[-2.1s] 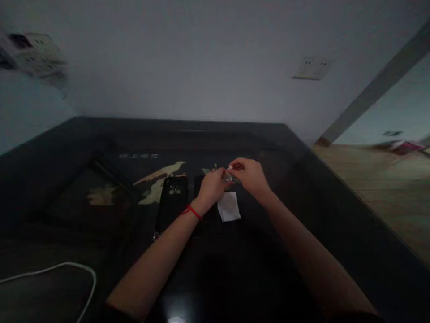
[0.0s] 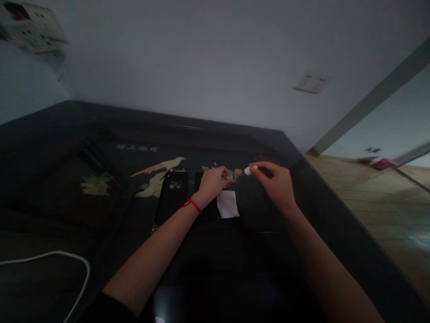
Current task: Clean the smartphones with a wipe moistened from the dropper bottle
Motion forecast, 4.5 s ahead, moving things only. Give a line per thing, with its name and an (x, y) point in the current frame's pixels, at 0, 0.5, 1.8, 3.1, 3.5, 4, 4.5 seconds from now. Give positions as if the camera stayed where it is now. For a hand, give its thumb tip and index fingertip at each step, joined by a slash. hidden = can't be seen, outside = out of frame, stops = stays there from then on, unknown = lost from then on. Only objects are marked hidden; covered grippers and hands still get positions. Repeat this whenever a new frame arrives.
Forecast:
black phone case: (171, 197) (171, 197) (173, 199) (201, 231) (201, 250) (197, 261) (194, 261)
white wipe: (228, 204) (228, 204) (225, 199) (248, 213) (231, 214) (218, 225) (225, 218)
small white bottle cap: (247, 170) (231, 168) stops
left hand: (232, 182)/(228, 175) (232, 181)/(228, 175) (169, 188)/(162, 178) (192, 234)/(195, 219) (194, 245)/(198, 228) (196, 233)/(200, 228) (188, 229)/(199, 227)
right hand: (250, 169)/(247, 167) (232, 170)/(228, 168) (227, 196)/(229, 192) (243, 217)/(239, 199) (238, 224)/(229, 201) (231, 229)/(215, 212) (232, 229)/(220, 205)

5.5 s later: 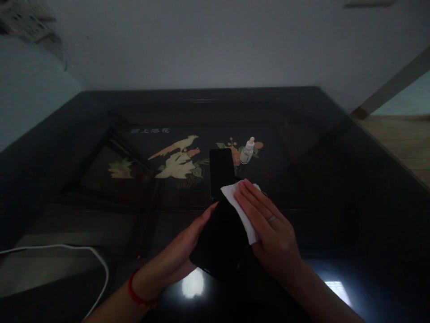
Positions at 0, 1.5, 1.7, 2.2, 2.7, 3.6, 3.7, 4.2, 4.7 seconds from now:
black phone case: (220, 235) (223, 221) (222, 229) (221, 218) (210, 211) (213, 237) (210, 228) (213, 234) (214, 235)
white wipe: (240, 210) (211, 283) (240, 222) (221, 271) (221, 273) (248, 207) (253, 206) (235, 223) (247, 199)
left hand: (213, 211)/(227, 205) (203, 205)/(222, 200) (204, 207)/(222, 202) (202, 205)/(220, 199) (194, 200)/(212, 192) (204, 208)/(219, 205) (199, 203)/(212, 198) (203, 205)/(216, 203) (206, 208)/(213, 203)
right hand: (252, 219)/(233, 194) (228, 277)/(208, 263) (243, 237)/(230, 213) (233, 270)/(213, 253) (231, 272)/(213, 257) (257, 217)/(239, 196) (260, 214)/(246, 193) (245, 226)/(228, 210) (252, 204)/(245, 195)

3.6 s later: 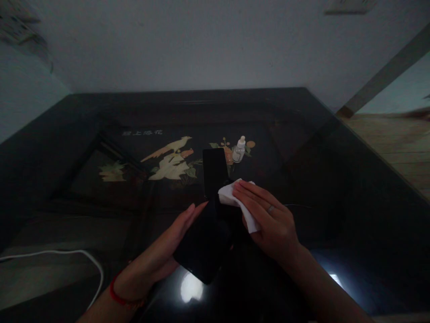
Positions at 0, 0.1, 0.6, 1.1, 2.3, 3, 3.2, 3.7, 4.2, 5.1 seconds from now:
black phone case: (208, 235) (204, 226) (208, 232) (208, 233) (210, 231) (208, 238) (208, 229) (208, 230) (208, 221) (202, 224)
white wipe: (239, 203) (244, 202) (227, 219) (238, 195) (258, 196) (234, 198) (253, 208) (253, 209) (234, 231) (239, 212)
left hand: (197, 206)/(213, 203) (192, 202)/(206, 197) (196, 204)/(210, 202) (199, 206)/(207, 202) (201, 208)/(213, 203) (200, 211)/(211, 203) (197, 207)/(208, 199) (198, 208)/(209, 199) (196, 206)/(207, 193) (195, 209)/(205, 193)
right hand: (248, 212)/(231, 193) (251, 209)/(237, 190) (237, 221)/(220, 207) (243, 200)/(236, 192) (257, 196)/(255, 189) (247, 208)/(228, 196) (260, 216)/(246, 201) (262, 217)/(247, 204) (249, 231)/(231, 221) (249, 219)/(235, 205)

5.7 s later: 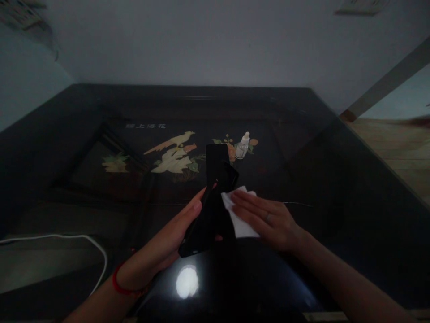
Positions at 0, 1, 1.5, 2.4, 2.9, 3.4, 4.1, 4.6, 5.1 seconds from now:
black phone case: (207, 214) (206, 205) (204, 203) (205, 212) (196, 208) (189, 214) (193, 228) (203, 246) (210, 240)
white wipe: (240, 214) (239, 213) (229, 239) (238, 215) (245, 213) (245, 201) (242, 207) (239, 202) (227, 226)
left hand: (202, 200)/(214, 187) (196, 194)/(209, 185) (195, 195)/(206, 182) (224, 241)/(216, 193) (218, 233)/(202, 184) (208, 230)/(199, 189) (220, 235)/(209, 195) (203, 222)/(208, 208) (207, 230)/(204, 220)
right hand: (246, 224)/(234, 209) (243, 241)/(230, 216) (244, 240)/(225, 229) (248, 246)/(230, 212) (253, 241)/(236, 210) (249, 222)/(240, 198) (245, 223)/(234, 203) (245, 212)/(231, 199) (231, 236)/(211, 221)

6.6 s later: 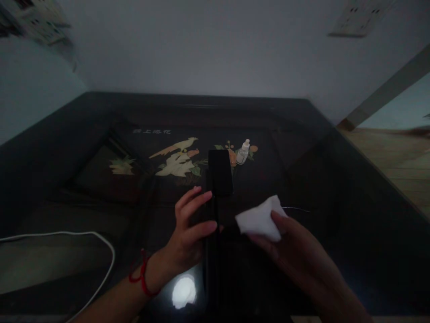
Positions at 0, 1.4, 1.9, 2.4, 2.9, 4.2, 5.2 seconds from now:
black phone case: (212, 242) (213, 234) (212, 231) (218, 219) (215, 220) (210, 211) (203, 202)
white wipe: (261, 220) (221, 214) (219, 214) (203, 258) (214, 230) (214, 249) (216, 257)
left hand: (212, 227)/(215, 228) (200, 200)/(238, 247) (201, 203)/(229, 230) (205, 200)/(216, 223) (203, 199)/(215, 219) (198, 196)/(224, 205) (193, 191)/(217, 197)
right hand: (272, 213)/(257, 214) (229, 220)/(216, 205) (225, 236)/(212, 217) (216, 257)/(201, 243) (220, 245)/(207, 229) (226, 247)/(212, 238) (230, 247)/(216, 240)

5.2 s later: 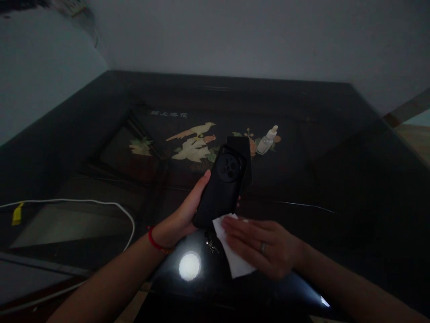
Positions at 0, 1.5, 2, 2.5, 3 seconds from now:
black phone case: (220, 189) (224, 204) (223, 198) stops
white wipe: (233, 246) (240, 173) (251, 178) (262, 174) (231, 212)
left hand: (211, 177)/(235, 185) (217, 180)/(242, 198) (215, 180)/(241, 198) (214, 180)/(241, 195) (212, 181)/(232, 195)
right hand: (249, 239)/(233, 229) (249, 182)/(238, 172) (255, 190)/(245, 178) (267, 182)/(253, 168) (241, 224)/(225, 207)

